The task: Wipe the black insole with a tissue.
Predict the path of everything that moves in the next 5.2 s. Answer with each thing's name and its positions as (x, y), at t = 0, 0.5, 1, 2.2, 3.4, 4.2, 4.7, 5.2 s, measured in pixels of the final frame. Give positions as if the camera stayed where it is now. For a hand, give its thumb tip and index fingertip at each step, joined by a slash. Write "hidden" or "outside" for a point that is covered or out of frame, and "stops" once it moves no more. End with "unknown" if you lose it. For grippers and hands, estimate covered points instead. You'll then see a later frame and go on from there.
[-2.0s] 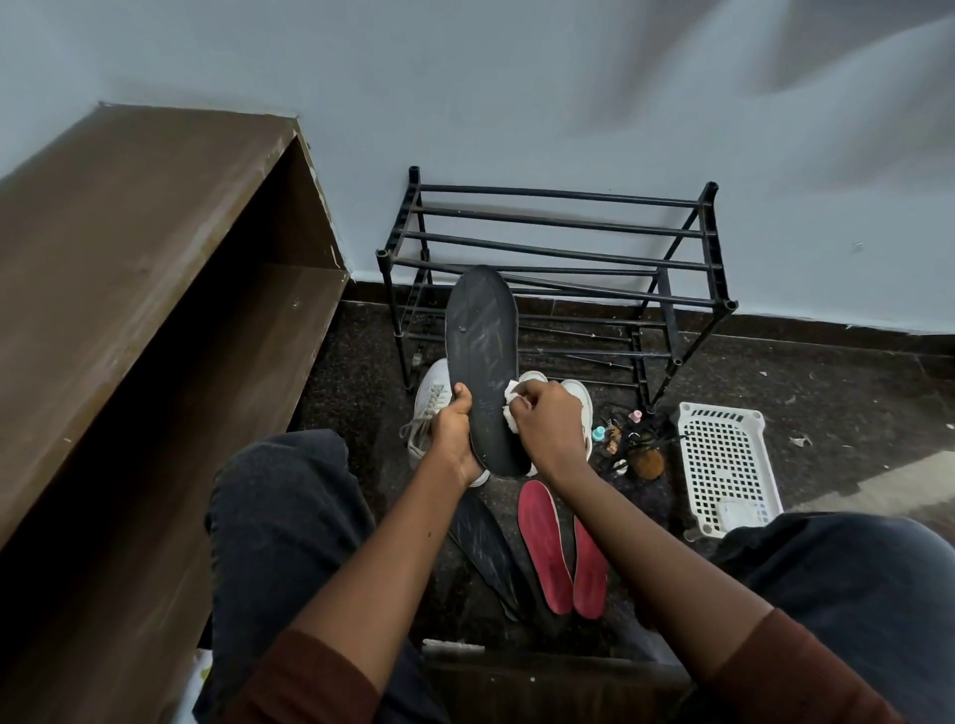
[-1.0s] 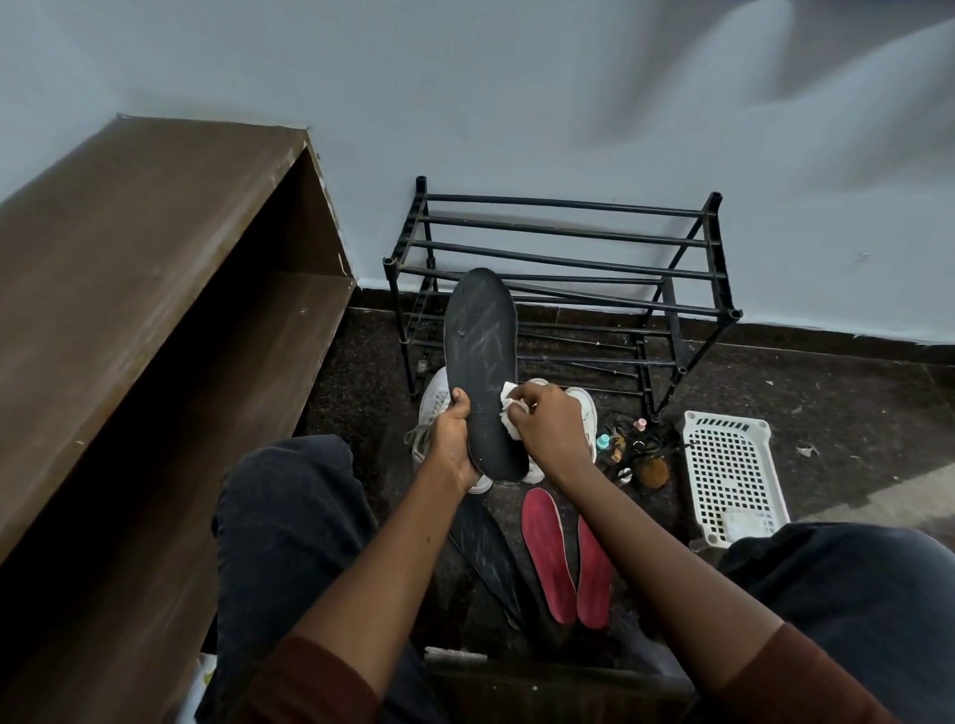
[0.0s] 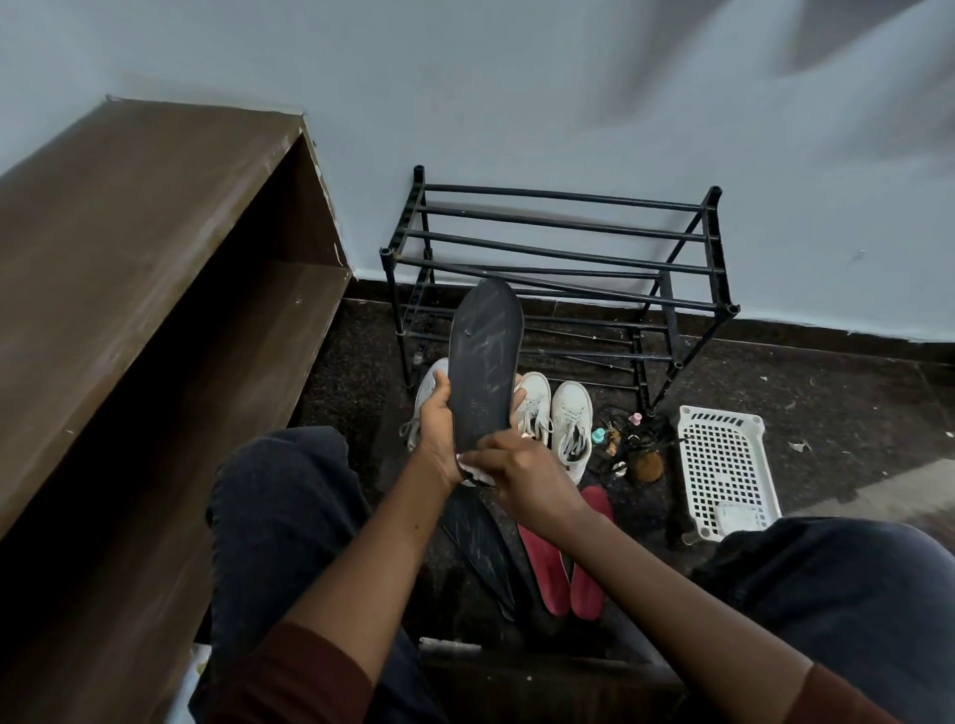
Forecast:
black insole: (483, 379) (507, 387) (502, 397) (488, 383) (497, 384) (490, 386) (477, 412) (484, 415)
crumpled white tissue: (473, 470) (475, 421) (482, 439) (485, 471) (495, 415) (496, 443) (498, 425) (479, 457)
left hand: (443, 367)/(506, 381) (468, 385)/(524, 400) (461, 375)/(530, 393) (464, 368)/(510, 386) (463, 379)/(518, 393) (460, 381)/(513, 396) (456, 361)/(501, 370) (462, 372)/(498, 380)
right hand: (488, 477)/(463, 462) (489, 420)/(474, 412) (498, 446)/(482, 442) (505, 491)/(491, 484) (512, 424)/(505, 425) (500, 442)/(493, 441) (511, 425)/(498, 418) (490, 450)/(480, 443)

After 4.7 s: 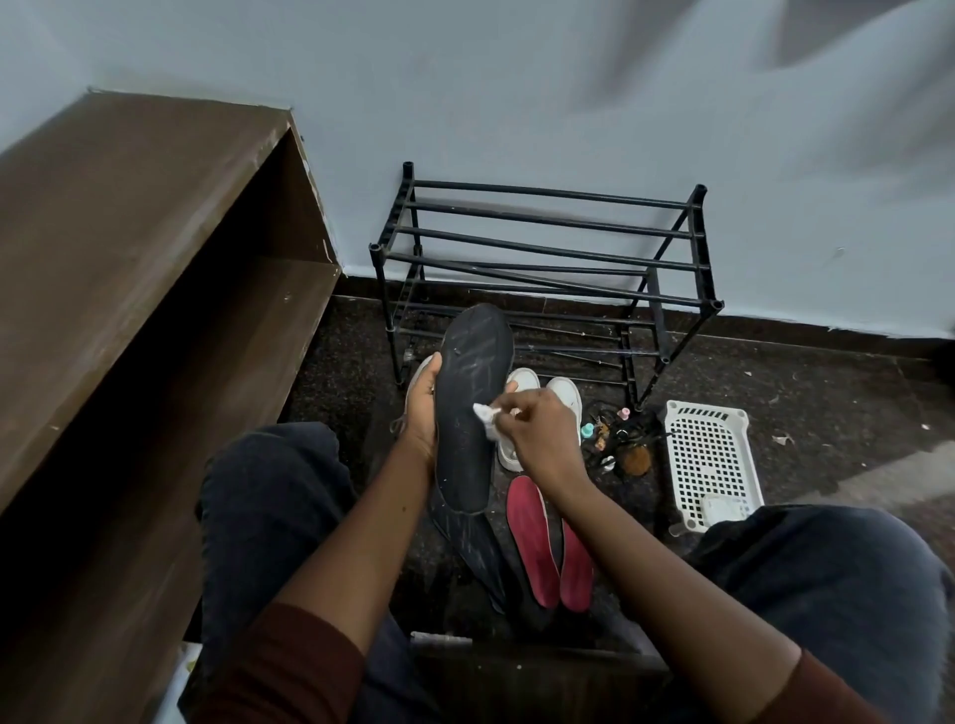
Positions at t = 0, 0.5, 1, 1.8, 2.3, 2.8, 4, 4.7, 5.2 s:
black insole: (467, 406) (474, 409) (486, 423) (488, 429) (486, 419) (478, 409) (489, 405) (486, 408) (486, 415)
crumpled white tissue: (488, 418) (469, 450) (501, 387) (497, 402) (501, 394) (466, 470) (492, 383) (487, 381) (473, 398)
left hand: (446, 355)/(491, 365) (452, 366)/(488, 374) (461, 378)/(503, 382) (466, 385)/(507, 393) (460, 379)/(508, 391) (450, 373)/(497, 379) (462, 366)/(508, 370) stops
right hand: (501, 418)/(488, 412) (480, 443)/(470, 437) (515, 387)/(509, 387) (511, 401)/(507, 405) (519, 425)/(517, 423) (472, 477)/(471, 479) (503, 393)/(485, 357) (498, 385)/(486, 371) (483, 395)/(465, 388)

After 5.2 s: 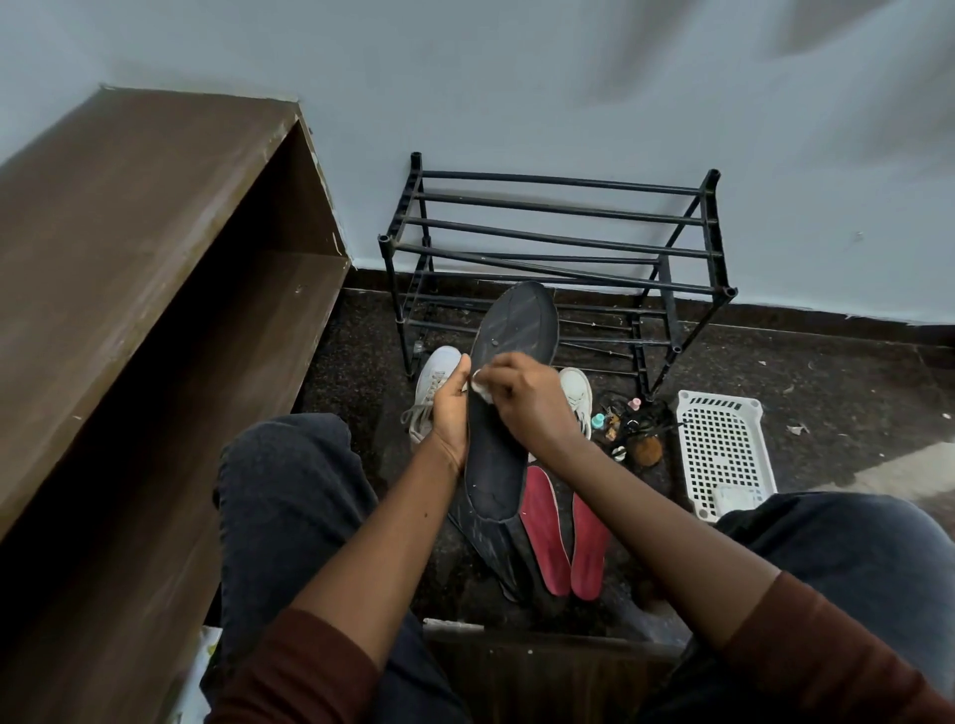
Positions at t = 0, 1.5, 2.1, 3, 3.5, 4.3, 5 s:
black insole: (495, 405) (491, 406) (484, 379) (475, 369) (468, 352) (459, 356) (475, 377)
crumpled white tissue: (482, 387) (477, 391) (465, 437) (461, 430) (478, 452) (462, 443) (468, 442)
left hand: (475, 358)/(516, 366) (462, 362)/(507, 363) (454, 345)/(491, 354) (446, 342)/(499, 351) (430, 330)/(495, 333) (425, 334)/(490, 331) (436, 342)/(502, 353)
right hand: (492, 384)/(474, 377) (492, 394)/(494, 354) (480, 437)/(473, 395) (468, 434)/(474, 398) (498, 449)/(481, 424) (473, 450)/(477, 420) (481, 449)/(481, 423)

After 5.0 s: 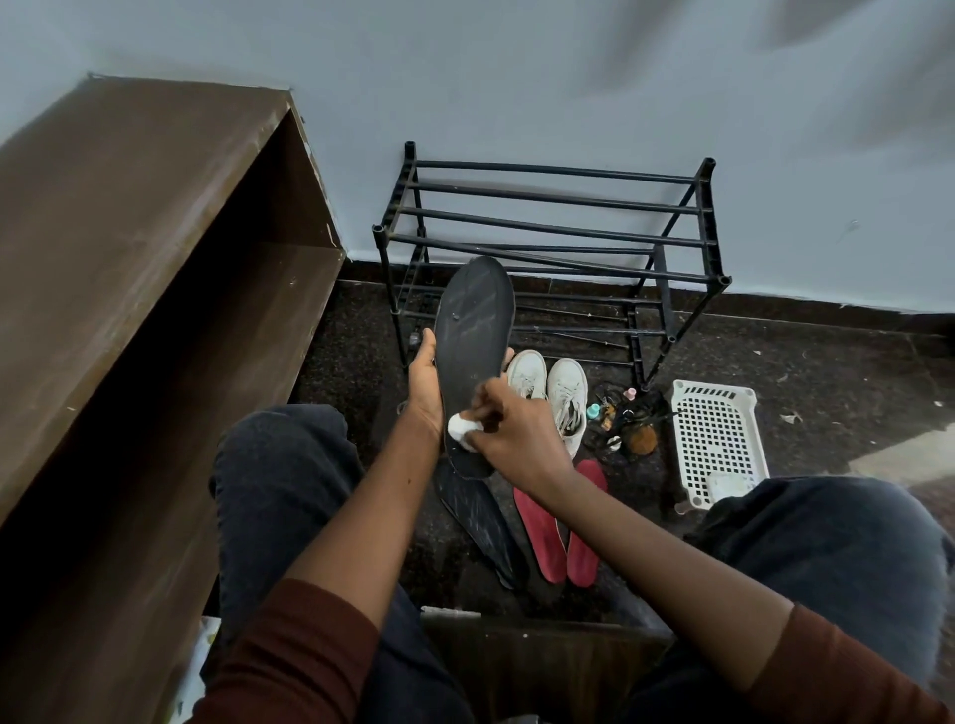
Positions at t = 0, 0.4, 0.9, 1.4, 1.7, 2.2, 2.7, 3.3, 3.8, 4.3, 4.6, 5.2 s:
black insole: (470, 366) (485, 388) (475, 373) (490, 397) (488, 384) (465, 416) (485, 440) (482, 448) stops
crumpled white tissue: (463, 430) (470, 371) (462, 445) (491, 363) (494, 388) (479, 415) (477, 369) (472, 412) (485, 367) (501, 357) (520, 349) (532, 339)
left hand: (431, 332)/(496, 342) (444, 337)/(492, 348) (433, 326)/(483, 345) (467, 341)/(527, 358) (461, 337)/(513, 347) (448, 329)/(494, 333) (464, 339)/(518, 355) (453, 354)/(500, 382) (472, 351)/(531, 360) (480, 343)/(541, 358) (482, 345)/(542, 360) (482, 348)/(543, 373)
right hand: (476, 437)/(476, 411) (480, 375)/(484, 354) (471, 445)/(473, 426) (499, 364)/(502, 348) (500, 391)/(508, 369) (483, 422)/(494, 392) (483, 366)/(476, 352) (472, 407)/(467, 397) (492, 365)/(488, 362) (507, 352)/(505, 351) (527, 343)/(526, 339) (542, 339)/(535, 329)

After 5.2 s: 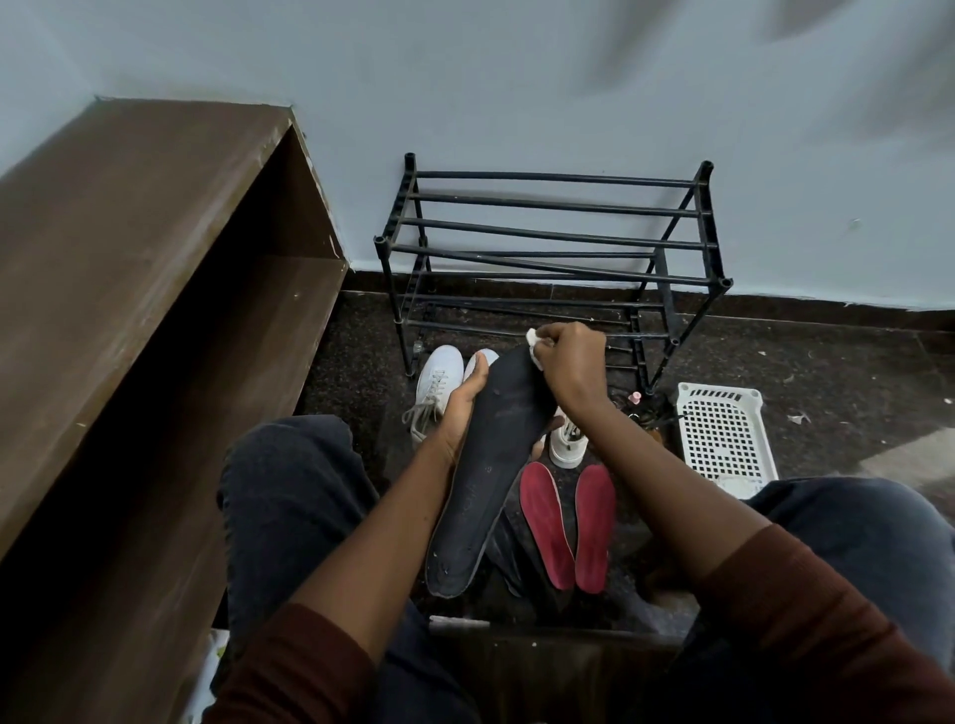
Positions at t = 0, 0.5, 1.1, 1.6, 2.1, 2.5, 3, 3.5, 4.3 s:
crumpled white tissue: (534, 346) (496, 371) (478, 400) (502, 375) (509, 369) (475, 406) (491, 358) (465, 415) (476, 399)
left hand: (485, 356)/(546, 380) (476, 355)/(528, 371) (463, 351)/(512, 381) (475, 348)/(527, 363) (478, 356)/(521, 367) (466, 351)/(500, 359) (466, 350)/(521, 365) (444, 349)/(495, 364) (457, 344)/(489, 374)
right hand: (543, 345)/(537, 335) (505, 371)/(499, 364) (489, 403)/(479, 394) (509, 372)/(505, 363) (521, 364)/(514, 360) (485, 406)/(478, 396) (498, 355)/(493, 350) (476, 410)/(466, 402) (486, 397)/(472, 387)

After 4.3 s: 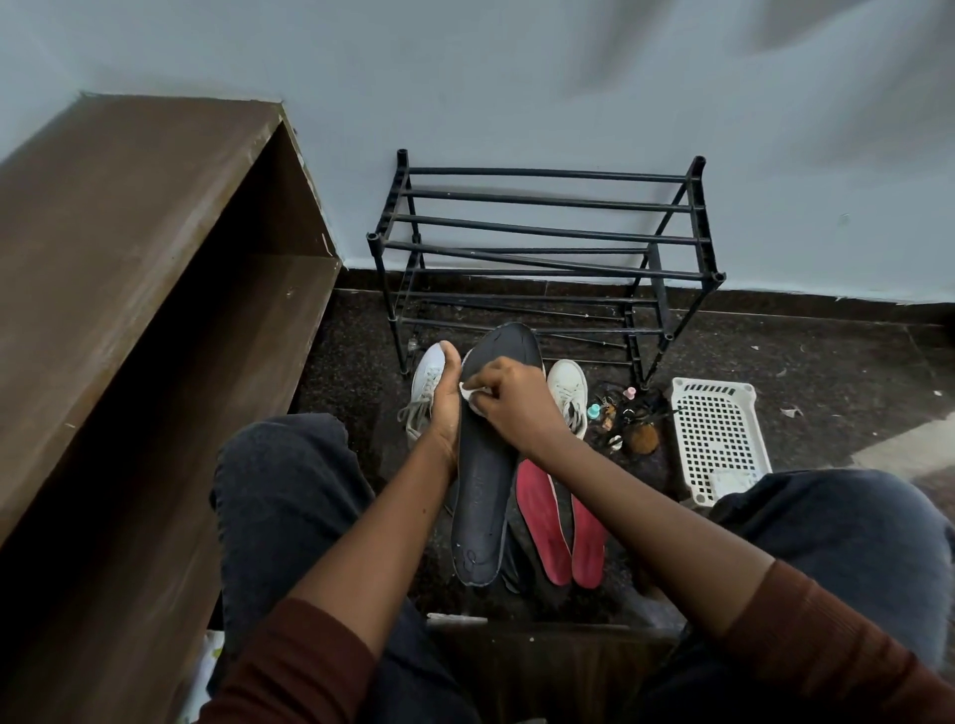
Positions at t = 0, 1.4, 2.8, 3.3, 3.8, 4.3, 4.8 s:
black insole: (486, 451) (485, 437) (490, 421) (497, 434) (505, 444) (495, 448) (494, 445)
crumpled white tissue: (472, 396) (509, 355) (502, 380) (508, 330) (528, 317) (492, 346) (498, 343)
left hand: (451, 340)/(484, 370) (446, 342)/(503, 356) (440, 332)/(501, 343) (462, 330)/(524, 345) (480, 336)/(530, 354) (477, 334)/(526, 354) (477, 322)/(529, 361)
right hand: (481, 393)/(467, 383) (515, 350)/(511, 340) (511, 369)/(501, 373) (514, 321)/(507, 317) (541, 325)/(532, 328) (499, 345)/(490, 338) (515, 345)/(494, 333)

